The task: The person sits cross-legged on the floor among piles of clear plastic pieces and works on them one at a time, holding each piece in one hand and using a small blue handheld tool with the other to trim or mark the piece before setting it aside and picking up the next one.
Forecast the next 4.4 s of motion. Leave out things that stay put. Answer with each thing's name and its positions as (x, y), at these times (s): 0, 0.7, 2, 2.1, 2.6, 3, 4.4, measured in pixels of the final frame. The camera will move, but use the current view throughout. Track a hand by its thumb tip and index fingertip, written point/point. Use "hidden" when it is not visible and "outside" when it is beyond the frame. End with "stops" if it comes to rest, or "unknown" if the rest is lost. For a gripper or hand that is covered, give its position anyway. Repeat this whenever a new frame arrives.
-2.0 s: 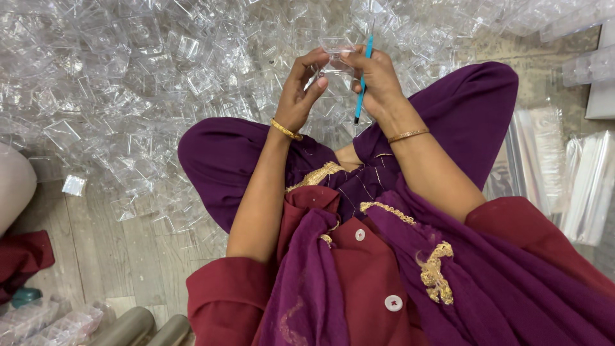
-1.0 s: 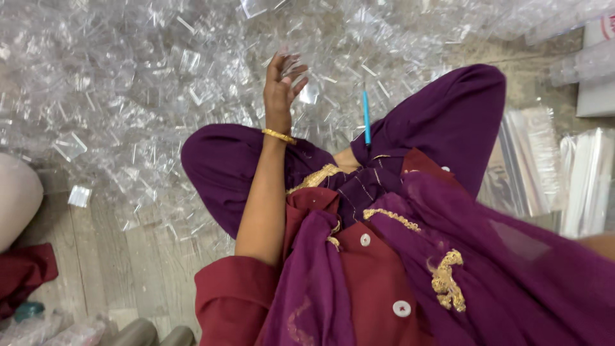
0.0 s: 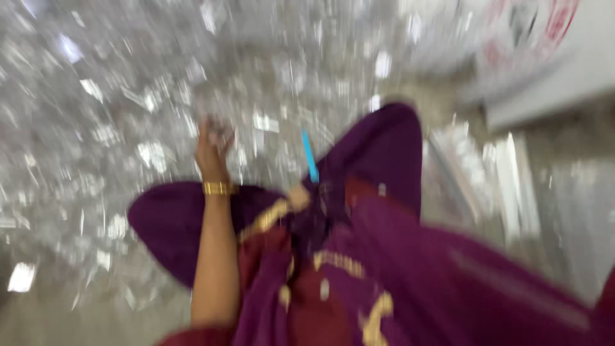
blue craft knife: (309, 157) (309, 157) (309, 157) (309, 157) (309, 157) (309, 157) (259, 145)
clear plastic box: (220, 132) (215, 125) (252, 119) (252, 120) (254, 120) (247, 139) (243, 126)
left hand: (216, 133)/(206, 113) (214, 137)/(204, 111) (245, 131)/(236, 119) (247, 131)/(238, 119) (257, 141)/(227, 98) (228, 123)/(240, 119) (221, 117)/(230, 94)
right hand: (305, 165)/(305, 143) (369, 133)/(376, 116) (268, 110)/(264, 106) (271, 106)/(269, 106) (271, 105)/(270, 110) (286, 128)/(291, 118) (246, 150)/(280, 159)

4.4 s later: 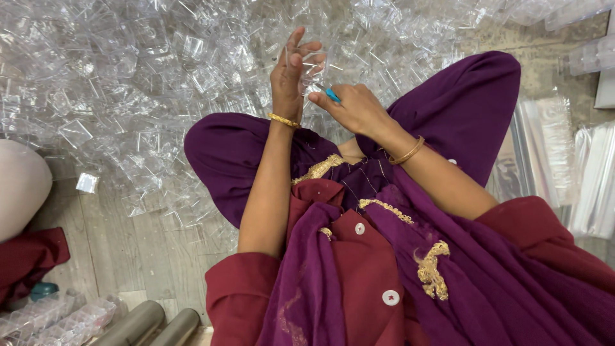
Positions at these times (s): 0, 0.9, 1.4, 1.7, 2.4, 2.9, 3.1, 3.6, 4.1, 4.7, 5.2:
blue craft knife: (332, 95) (333, 90) (334, 93) (372, 80) (348, 82) (345, 98) (348, 93) (349, 92) (364, 88) (536, 75) (487, 42)
left hand: (293, 56)/(300, 29) (276, 61)/(283, 33) (294, 68)/(289, 28) (311, 72)/(293, 29) (310, 67)/(310, 60) (299, 65)/(300, 55) (299, 66)/(298, 55) (310, 73)/(306, 55) (314, 64)/(312, 55) (315, 74)/(324, 55) (319, 56)/(317, 43)
right hand: (311, 97)/(341, 110) (316, 84)/(335, 104) (316, 97)/(344, 109) (340, 89)/(359, 89) (333, 78)/(337, 82) (342, 96)/(332, 87) (341, 92)/(331, 84) (342, 93)/(334, 84) (347, 90)/(343, 87) (526, 73)/(516, 77) (462, 43)/(462, 32)

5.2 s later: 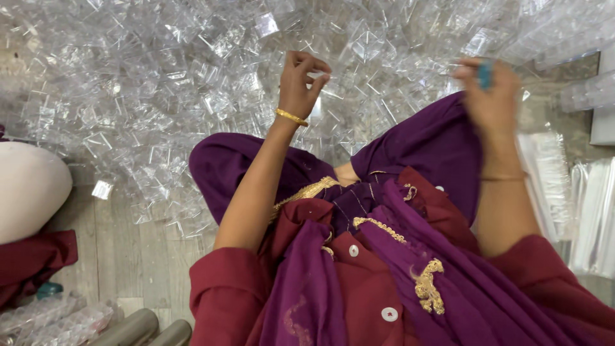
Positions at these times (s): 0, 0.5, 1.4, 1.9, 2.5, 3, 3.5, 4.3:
blue craft knife: (484, 74) (373, 85) (359, 96) (356, 95) (363, 95) (362, 95) (361, 89) (355, 90)
clear plastic box: (318, 79) (334, 98) (332, 101) (331, 101) (336, 102) (335, 101) (334, 96) (325, 97)
left hand: (324, 82)/(323, 70) (320, 98)/(327, 95) (319, 96)/(319, 88) (318, 99)/(319, 91) (324, 107)/(328, 99) (323, 103)/(324, 99) (319, 96)/(317, 77) (303, 82)/(312, 83)
right hand: (463, 74)/(463, 64) (346, 110)/(356, 54) (341, 125)/(339, 79) (334, 121)/(347, 76) (342, 125)/(348, 79) (341, 126)/(346, 79) (341, 119)/(343, 70) (332, 121)/(337, 71)

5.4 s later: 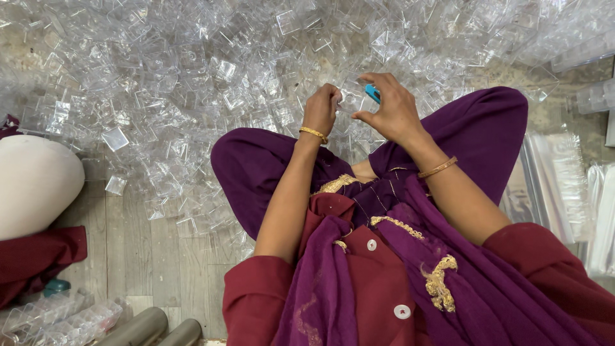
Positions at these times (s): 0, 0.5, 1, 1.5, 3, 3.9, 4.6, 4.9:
blue craft knife: (372, 92) (387, 80) (370, 110) (368, 84) (368, 92) (370, 91) (358, 77) (372, 82)
clear plastic box: (350, 98) (350, 91) (325, 82) (321, 86) (324, 83) (318, 83) (340, 94) (339, 83)
left hand: (336, 95)/(337, 94) (336, 86)/(336, 77) (310, 74)/(318, 65) (310, 72)/(324, 73) (335, 80)/(330, 67) (325, 79)/(318, 65) (339, 100)/(334, 73) (324, 80)/(322, 73)
right hand: (354, 117)/(364, 75) (351, 102)/(377, 70) (355, 84)/(354, 79) (362, 82)/(358, 84) (358, 94)/(358, 98) (365, 86)/(361, 90) (357, 111)/(355, 50) (343, 96)/(362, 64)

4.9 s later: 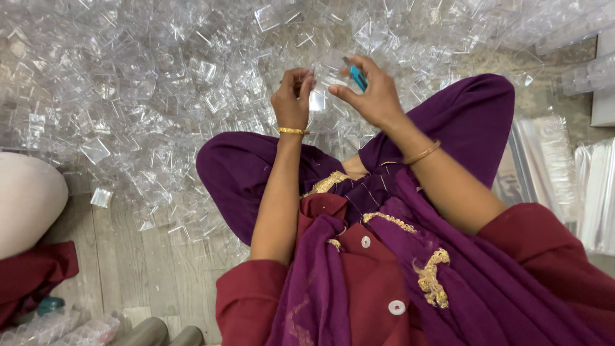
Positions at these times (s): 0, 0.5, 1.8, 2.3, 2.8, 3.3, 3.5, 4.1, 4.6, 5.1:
blue craft knife: (357, 76) (364, 96) (346, 101) (543, 61) (476, 55) (361, 91) (344, 93) (357, 84) (350, 76) (355, 84)
clear plastic box: (325, 79) (319, 81) (315, 92) hidden hidden hidden hidden hidden hidden hidden
clear plastic box: hidden hidden hidden hidden hidden (329, 92) (319, 95) (304, 88) (319, 82) (301, 78)
left hand: (309, 76)/(306, 69) (302, 75)/(301, 70) (289, 78)/(291, 80) (282, 84)/(281, 79) (289, 85)/(290, 80) (334, 105)/(326, 68) (328, 99)/(317, 80) (317, 85)/(315, 81) (322, 89)/(320, 72) (310, 81)/(308, 64)
right hand: (329, 92)/(346, 58) (337, 80)/(339, 83) (321, 108)/(330, 77) (516, 85)/(551, 55) (465, 66)/(475, 46) (354, 94)/(348, 86) (329, 100)/(328, 90) (352, 85)/(352, 82) (341, 81)/(342, 75) (346, 87)/(342, 88)

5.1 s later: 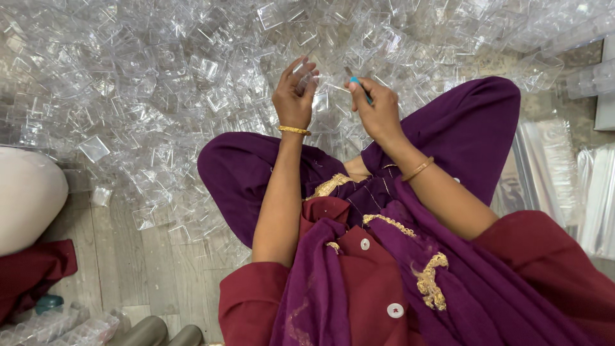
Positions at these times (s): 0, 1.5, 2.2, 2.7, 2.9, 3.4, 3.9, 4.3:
blue craft knife: (358, 86) (335, 111) (498, 58) (530, 68) (495, 66) (401, 58) (361, 72) (355, 79)
clear plastic box: (304, 78) (307, 78) (484, 56) hidden hidden hidden hidden hidden
clear plastic box: hidden hidden hidden hidden hidden (367, 63) (331, 79) (307, 76)
left hand: (312, 81)/(311, 64) (313, 79)/(300, 60) (317, 93)/(305, 60) (302, 92)/(303, 70) (306, 93)/(307, 72) (346, 106)/(326, 60) (318, 84)/(311, 52) (311, 82)/(310, 65)
right hand: (348, 89)/(345, 89) (332, 105)/(335, 96) (495, 72)/(488, 53) (526, 77)/(529, 64) unknown

